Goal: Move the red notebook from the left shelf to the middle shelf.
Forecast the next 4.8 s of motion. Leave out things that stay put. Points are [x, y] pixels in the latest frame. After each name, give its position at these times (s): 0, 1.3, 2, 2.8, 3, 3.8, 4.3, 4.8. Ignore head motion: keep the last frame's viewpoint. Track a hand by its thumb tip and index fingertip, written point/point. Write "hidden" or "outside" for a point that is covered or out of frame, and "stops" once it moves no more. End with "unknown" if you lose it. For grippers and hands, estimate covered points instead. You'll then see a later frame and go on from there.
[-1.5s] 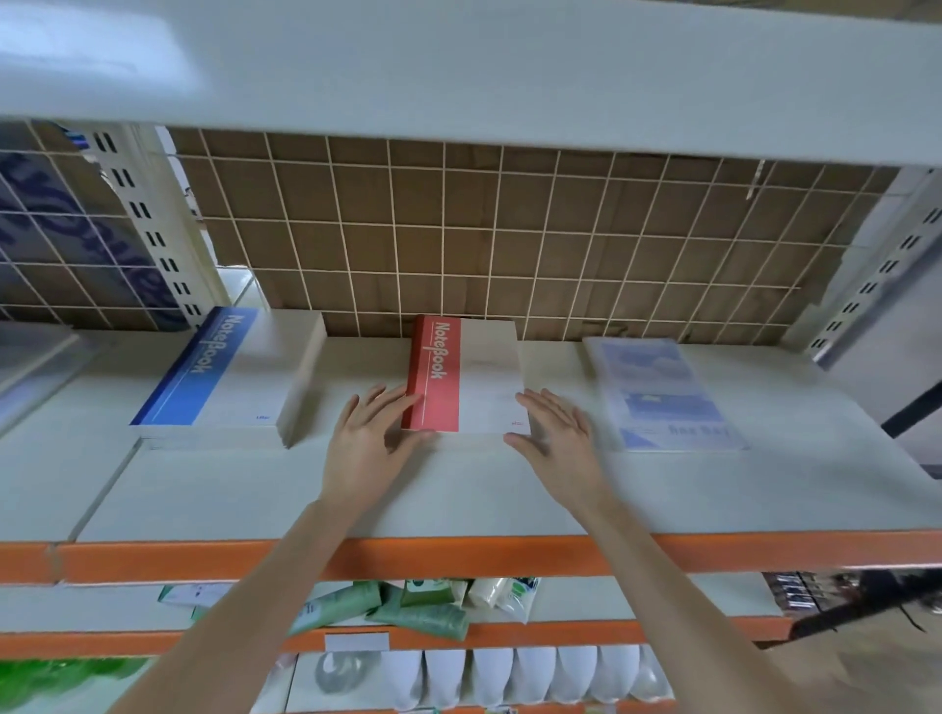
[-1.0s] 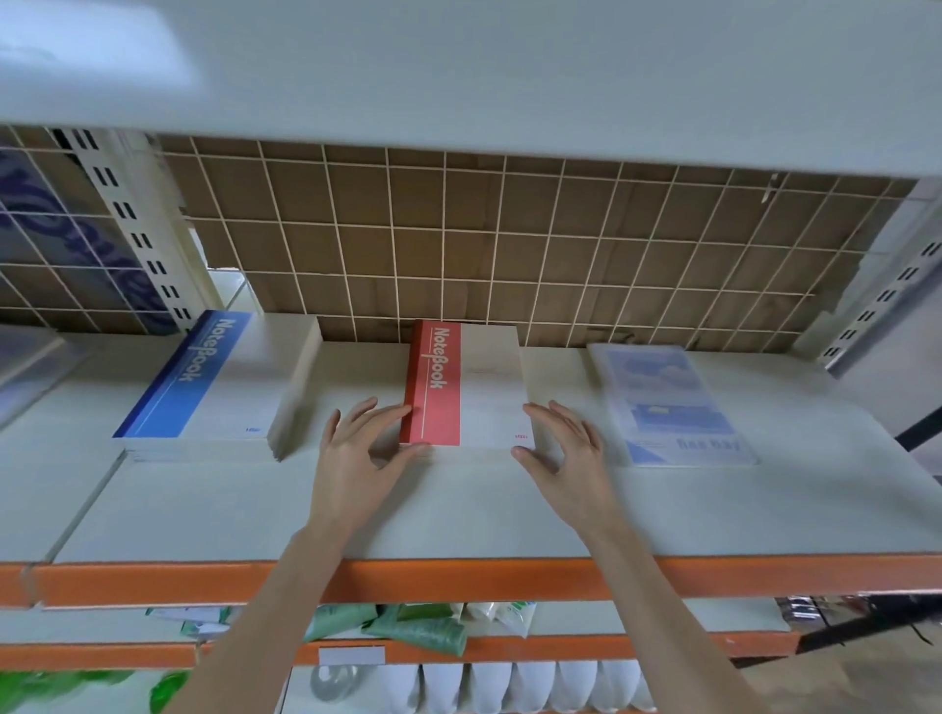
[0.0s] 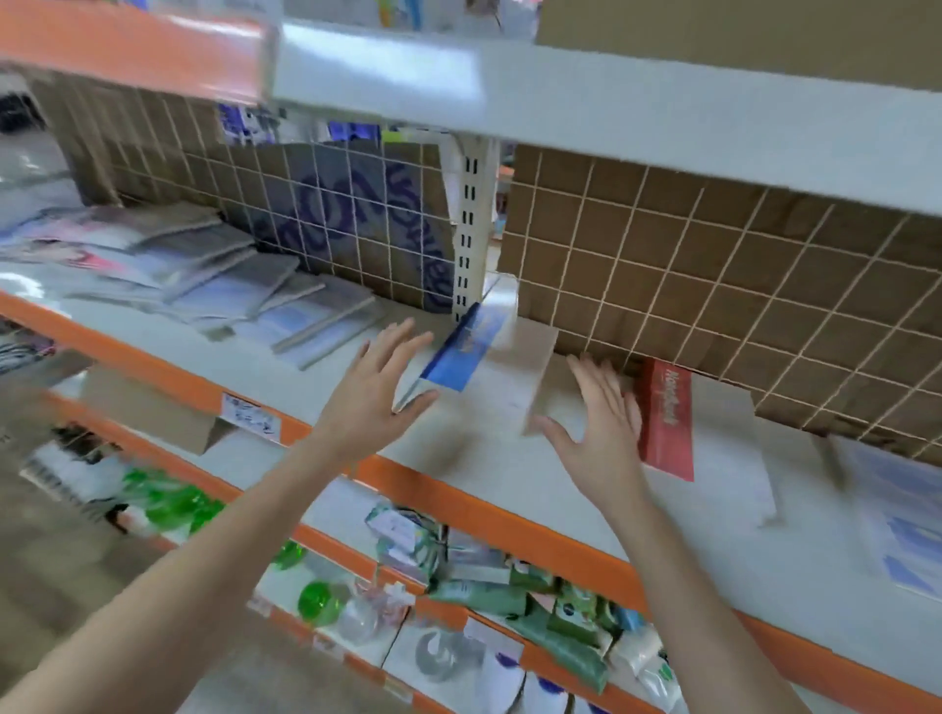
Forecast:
red and white notebook: [147, 221] [61, 193] outside [55, 323] [164, 449] [674, 470] [712, 450] [721, 441]
left hand: [435, 389]/[428, 335] [83, 232]/[93, 203] [46, 263]/[70, 232] [119, 361]/[142, 317] [214, 473]/[248, 441] [609, 469]/[679, 440] [655, 479]/[688, 433] [688, 491]/[663, 427]
right hand: [536, 410]/[569, 357] [83, 237]/[137, 205] [90, 292]/[93, 247] [141, 428]/[153, 343] [242, 578]/[265, 463] [689, 553]/[717, 485] [721, 520]/[729, 459] [703, 504]/[725, 447]

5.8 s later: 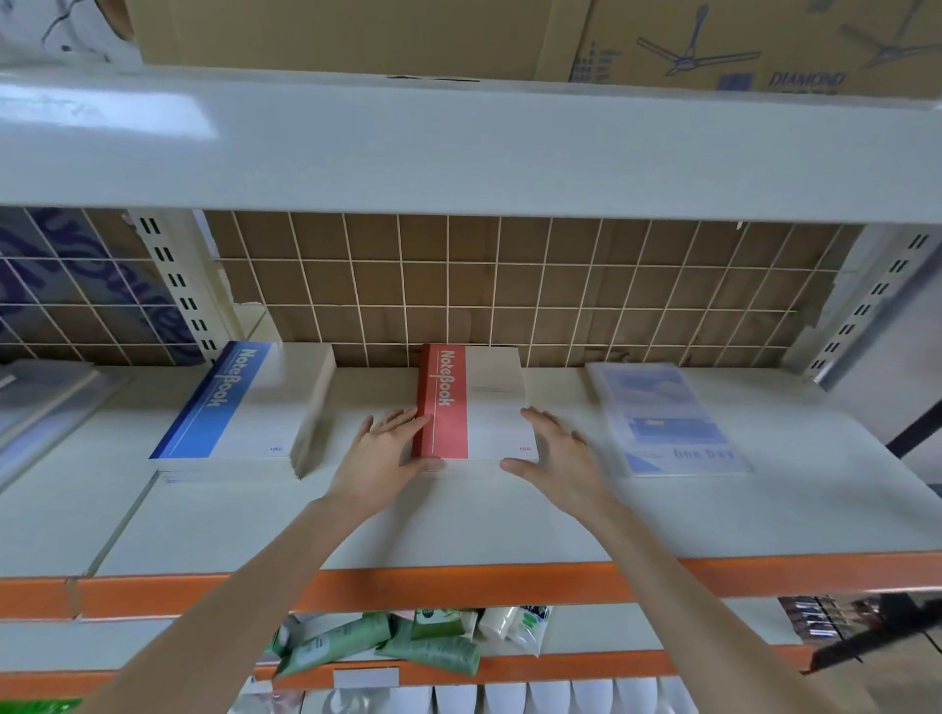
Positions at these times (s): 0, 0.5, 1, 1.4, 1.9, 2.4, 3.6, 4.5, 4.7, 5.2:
red and white notebook: outside outside outside outside outside outside outside outside [211, 598] [452, 467]
left hand: [437, 453]/[426, 403] [437, 459]/[425, 402] [426, 454]/[409, 405] [342, 506]/[310, 438] outside outside outside outside outside/[76, 664] [330, 524]/[390, 496]
right hand: [502, 457]/[524, 404] [506, 457]/[523, 406] [506, 454]/[524, 403] [405, 475]/[429, 401] outside outside outside outside outside/[101, 659] [473, 570]/[444, 472]

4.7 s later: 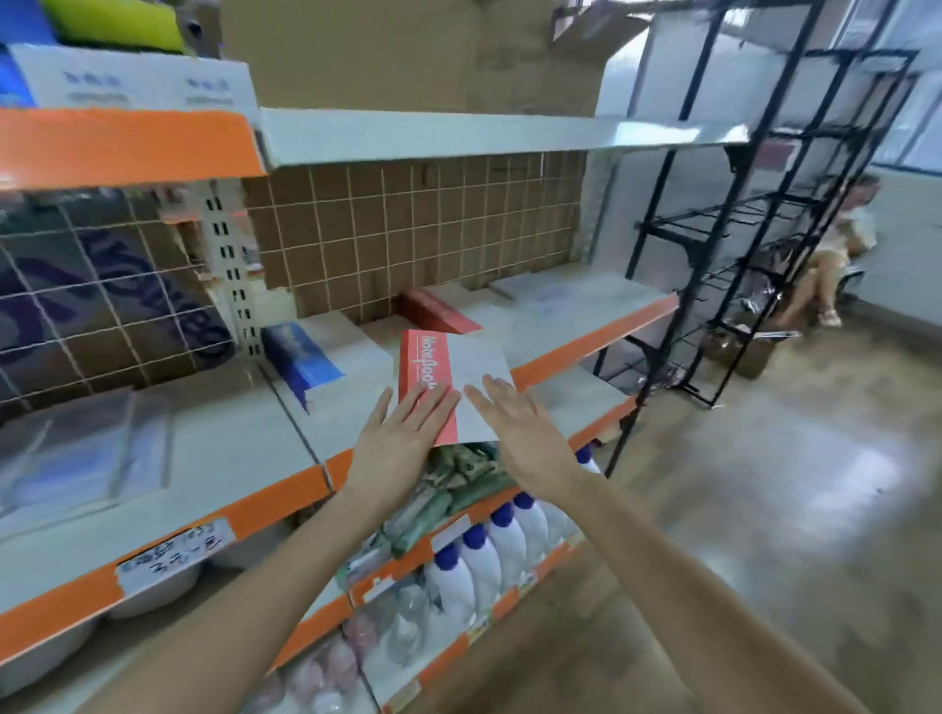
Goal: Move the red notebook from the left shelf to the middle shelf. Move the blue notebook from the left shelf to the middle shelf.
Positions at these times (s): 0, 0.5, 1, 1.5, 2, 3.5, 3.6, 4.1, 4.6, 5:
red and white notebook: [456, 384] [487, 329] [471, 321] [467, 316] [462, 310] [454, 307] stops
left hand: [409, 473]/[441, 406] [459, 363]/[476, 343] [480, 344]/[471, 316] [475, 339]/[446, 321] [469, 332]/[445, 317] [470, 346]/[418, 321] [457, 354]/[406, 331] [236, 518]/[129, 513] outside outside
right hand: [510, 436]/[471, 375] [529, 359]/[498, 318] [503, 340]/[478, 313] [500, 340]/[484, 310] [500, 326]/[488, 304] [483, 322]/[470, 283] [462, 333]/[444, 297] [281, 455]/[245, 406] outside outside

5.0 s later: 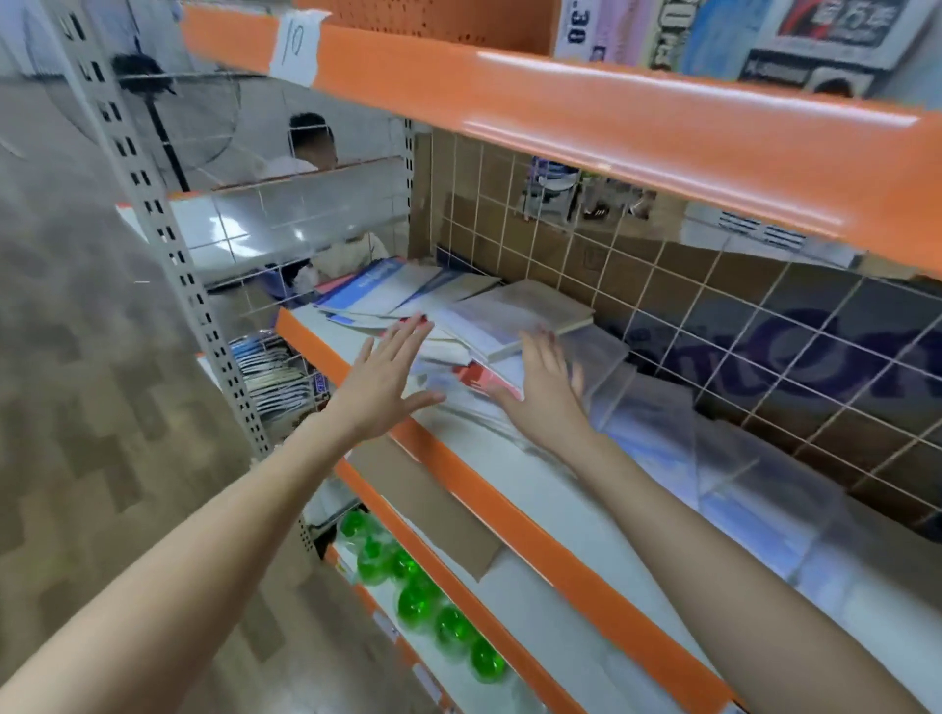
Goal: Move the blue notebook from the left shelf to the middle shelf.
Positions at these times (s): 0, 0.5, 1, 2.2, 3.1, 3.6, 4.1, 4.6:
purple notebook with lantern sky cover: [512, 317] [508, 317] [496, 325] [513, 365] hidden hidden hidden hidden
left hand: [445, 390]/[430, 316] [454, 374]/[487, 290] [459, 366]/[484, 314] [450, 372]/[514, 372] unknown
right hand: [485, 378]/[524, 327] [456, 353]/[512, 307] [468, 366]/[508, 323] [534, 446]/[544, 369] unknown

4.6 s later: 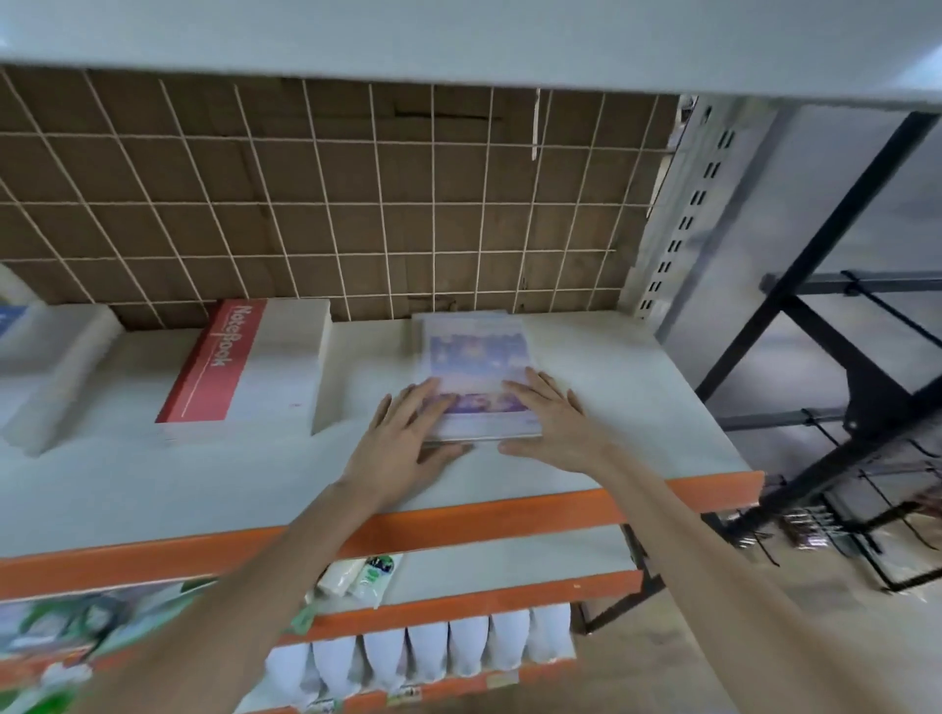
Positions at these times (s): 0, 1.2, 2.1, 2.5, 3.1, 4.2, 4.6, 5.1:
purple notebook with lantern sky cover: [478, 378] [470, 361] [472, 360] [470, 360] [459, 333] stops
left hand: [467, 446]/[451, 388] [427, 423]/[415, 395] [444, 411]/[413, 415] [421, 442]/[407, 404] outside outside outside outside
right hand: [499, 442]/[504, 376] [518, 410]/[518, 370] [536, 409]/[527, 373] [533, 412]/[529, 365] outside outside outside outside

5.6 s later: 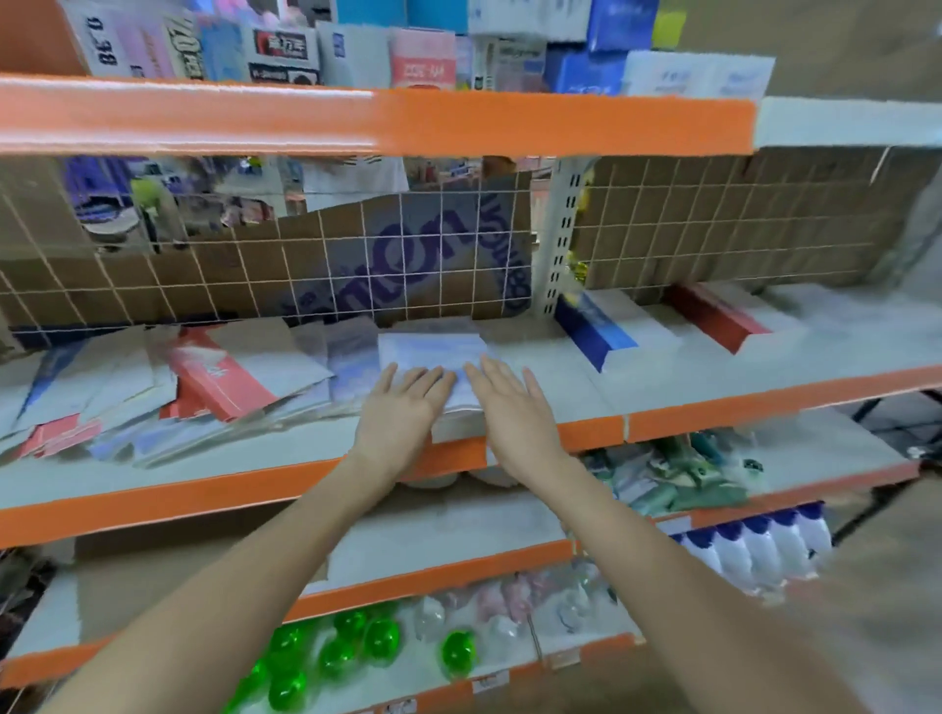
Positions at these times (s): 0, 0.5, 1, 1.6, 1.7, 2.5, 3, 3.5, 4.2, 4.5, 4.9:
pale blue Fine Day notebook: [434, 368] [830, 337] [936, 327] [874, 308] [868, 312] [854, 309] [844, 308] [856, 304] [805, 324] [803, 325] [811, 321]
left hand: [405, 422]/[440, 379] [826, 373]/[833, 360] [931, 344]/[937, 346] [878, 336]/[894, 323] [878, 337]/[888, 319] [868, 332]/[840, 318] [844, 337]/[820, 323] [839, 305]/[818, 302] [764, 282]/[760, 294] [764, 282]/[758, 295] [777, 280]/[766, 294]
right hand: [500, 408]/[469, 349] [877, 395]/[866, 335] outside [916, 339]/[893, 310] [912, 341]/[887, 312] [888, 336]/[873, 311] [885, 332]/[874, 311] [906, 308]/[887, 300] [852, 270]/[819, 290] [843, 273]/[813, 293] [851, 274]/[823, 291]

